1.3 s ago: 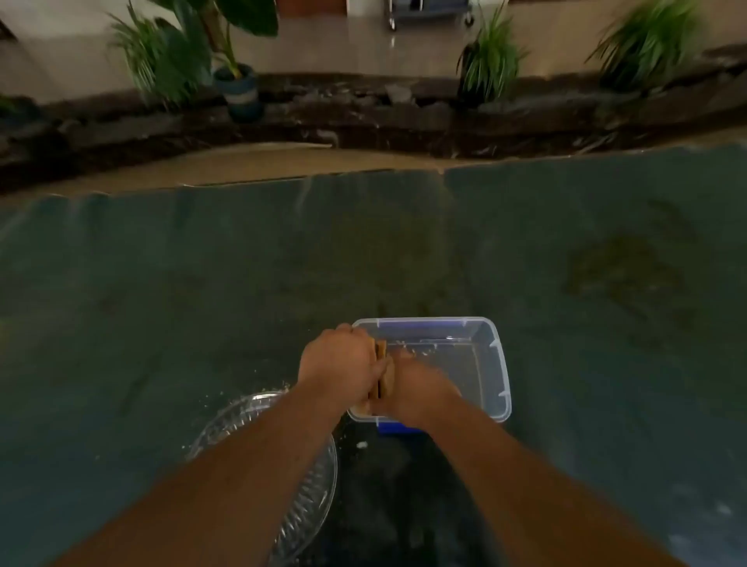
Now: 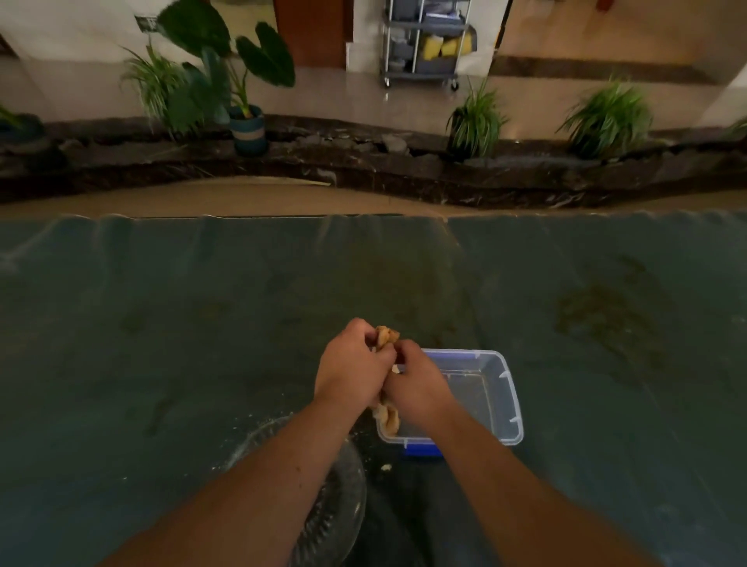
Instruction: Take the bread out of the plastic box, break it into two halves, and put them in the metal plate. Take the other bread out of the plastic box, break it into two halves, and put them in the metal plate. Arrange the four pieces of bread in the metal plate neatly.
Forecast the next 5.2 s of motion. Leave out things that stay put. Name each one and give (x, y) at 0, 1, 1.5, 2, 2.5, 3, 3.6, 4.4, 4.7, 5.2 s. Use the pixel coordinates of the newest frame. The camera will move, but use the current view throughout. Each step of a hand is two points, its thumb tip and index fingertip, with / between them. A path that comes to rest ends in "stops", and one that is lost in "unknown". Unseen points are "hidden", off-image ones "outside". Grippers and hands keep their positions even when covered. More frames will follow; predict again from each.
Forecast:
toasted bread piece: (383, 336) (256, 475) (252, 454) (251, 457) (251, 457) (251, 457) (251, 457) (251, 457) (251, 457) (261, 441)
toasted bread piece: (393, 339) (314, 477) (315, 453) (330, 464) (330, 464) (330, 464) (330, 464) (330, 464) (330, 464) (315, 445)
toasted bread piece: (383, 415) (383, 415) (383, 415) (382, 389) (385, 390) (377, 392) (255, 488) (268, 523) (262, 562) (262, 563)
toasted bread piece: (392, 420) (392, 420) (392, 420) (392, 392) (404, 395) (403, 391) (313, 485) (312, 520) (320, 556) (322, 555)
left hand: (391, 344)/(381, 344) (254, 511)/(254, 468) (271, 499)/(266, 480) (394, 377)/(372, 384) (385, 388)/(376, 387) (372, 380)/(366, 380) (239, 478)/(245, 460) (270, 499)/(269, 483) (261, 532)/(260, 509) (277, 506)/(273, 468)
right hand: (381, 368)/(382, 353) (310, 493)/(311, 459) (304, 484)/(306, 457) (381, 426)/(391, 364) (384, 418)/(397, 375) (404, 384)/(410, 366) (325, 482)/(335, 434) (317, 494)/(308, 482) (321, 514)/(320, 501) (318, 491)/(311, 464)

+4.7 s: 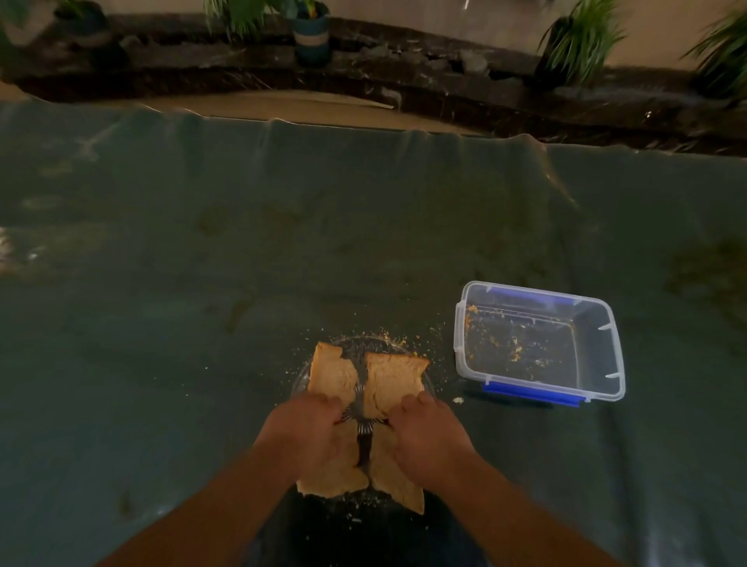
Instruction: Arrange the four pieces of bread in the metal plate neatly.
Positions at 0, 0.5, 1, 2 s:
toasted bread piece: (333, 374) (337, 355) (333, 361) (334, 365)
toasted bread piece: (336, 464) (337, 466) (340, 461) (344, 446)
toasted bread piece: (393, 470) (396, 470) (390, 470) (386, 449)
left hand: (336, 438)/(334, 418) (352, 418)/(347, 383) (337, 460)/(333, 406) (341, 439)/(348, 383)
right hand: (396, 433)/(393, 421) (394, 412)/(385, 385) (390, 457)/(391, 415) (392, 424)/(380, 385)

